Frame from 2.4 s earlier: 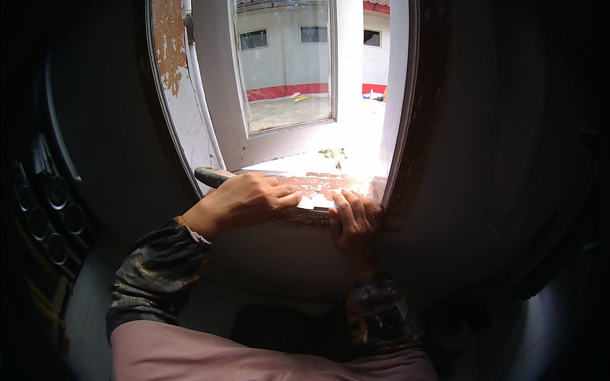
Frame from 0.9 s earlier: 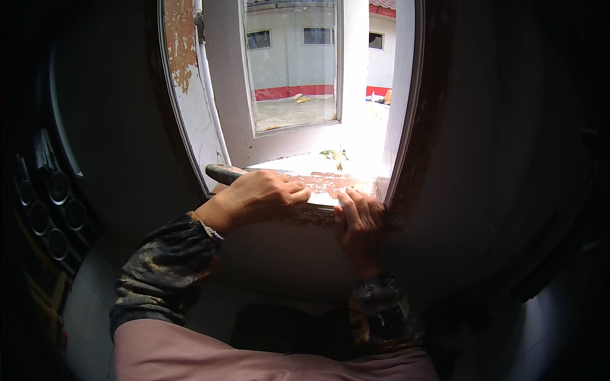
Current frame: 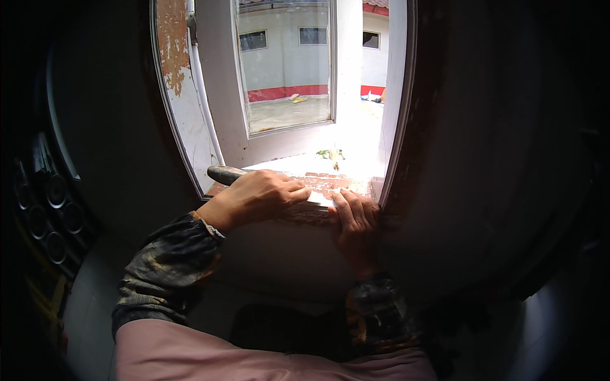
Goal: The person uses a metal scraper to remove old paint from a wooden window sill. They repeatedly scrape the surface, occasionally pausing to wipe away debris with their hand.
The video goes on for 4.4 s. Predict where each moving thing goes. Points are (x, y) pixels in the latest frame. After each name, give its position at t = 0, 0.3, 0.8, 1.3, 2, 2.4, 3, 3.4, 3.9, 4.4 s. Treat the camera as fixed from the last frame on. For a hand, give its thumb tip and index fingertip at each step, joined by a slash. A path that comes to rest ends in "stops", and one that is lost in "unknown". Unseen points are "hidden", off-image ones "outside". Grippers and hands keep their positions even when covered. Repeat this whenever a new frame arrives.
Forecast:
metal paint scraper with dark worn handle: (235, 178) (229, 179) (230, 179) (231, 178) (239, 175) (235, 175) (241, 176) (235, 178) (212, 188) (217, 192)
left hand: (289, 199)/(303, 191) (285, 200)/(299, 193) (284, 201)/(298, 194) (286, 200)/(300, 194) (293, 198)/(305, 191) (290, 198)/(303, 191) (295, 198)/(308, 191) (292, 198)/(301, 190) (268, 188)/(279, 182) (271, 201)/(284, 191)

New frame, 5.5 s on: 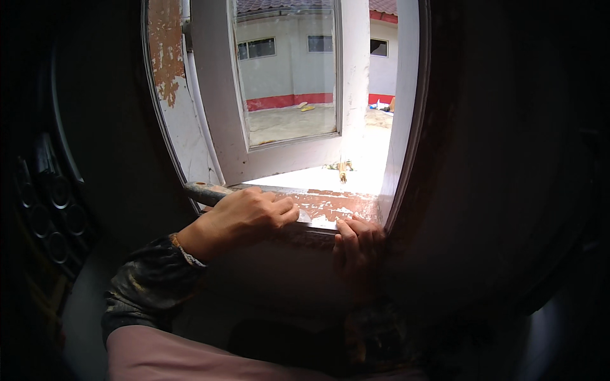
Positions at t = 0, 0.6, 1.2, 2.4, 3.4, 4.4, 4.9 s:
metal paint scraper with dark worn handle: (220, 196) (227, 200) (231, 197) (253, 189) (235, 200) (212, 214) (216, 222)
left hand: (279, 216)/(287, 207) (282, 213)/(284, 208) (285, 212)/(285, 207) (304, 207)/(302, 202) (293, 215)/(293, 212) (266, 213)/(275, 203) (266, 217)/(277, 205)

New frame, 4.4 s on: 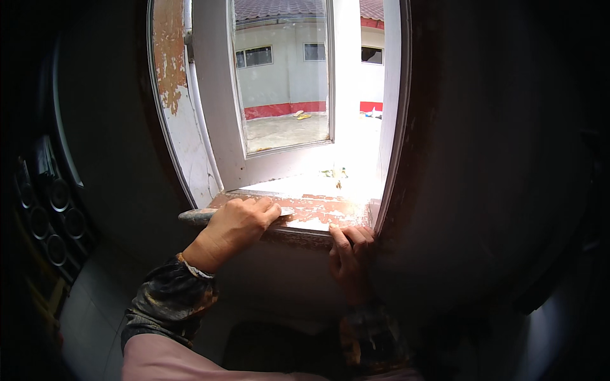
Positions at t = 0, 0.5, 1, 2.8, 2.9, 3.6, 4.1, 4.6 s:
metal paint scraper with dark worn handle: (212, 217) (215, 224) (272, 221) (373, 208) (377, 210) (388, 215) (400, 223) (407, 229)
left hand: (262, 217)/(272, 207) (263, 221)/(273, 209) (281, 220)/(286, 206) (299, 203)/(297, 203) (299, 204)/(298, 203) (299, 202)/(299, 199) stops
right hand: (334, 245)/(331, 228) (335, 246)/(331, 230) (336, 243)/(337, 227) (370, 219)/(362, 207) (372, 221)/(365, 209) (374, 220)/(378, 217) (383, 228)/(387, 225) (391, 233)/(393, 232)

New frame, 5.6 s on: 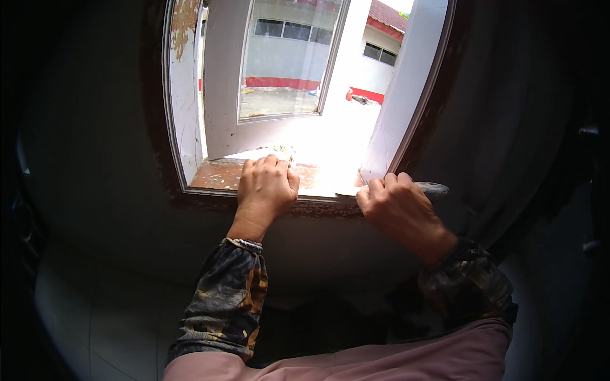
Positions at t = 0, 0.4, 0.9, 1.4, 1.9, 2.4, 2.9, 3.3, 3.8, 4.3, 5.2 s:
metal paint scraper with dark worn handle: (394, 191) (388, 187) (387, 193) (388, 194) (386, 191) (344, 221) (303, 236) (357, 202) (384, 197) (377, 176) (371, 173)
right hand: (375, 195)/(377, 193) (369, 191)/(373, 190) (368, 194)/(372, 194) (373, 194)/(373, 191) (371, 195)/(373, 193) (323, 223)/(324, 172) (280, 251)/(280, 184) (340, 204)/(353, 181) (363, 198)/(361, 194) (358, 184)/(355, 181) (349, 180)/(349, 178)

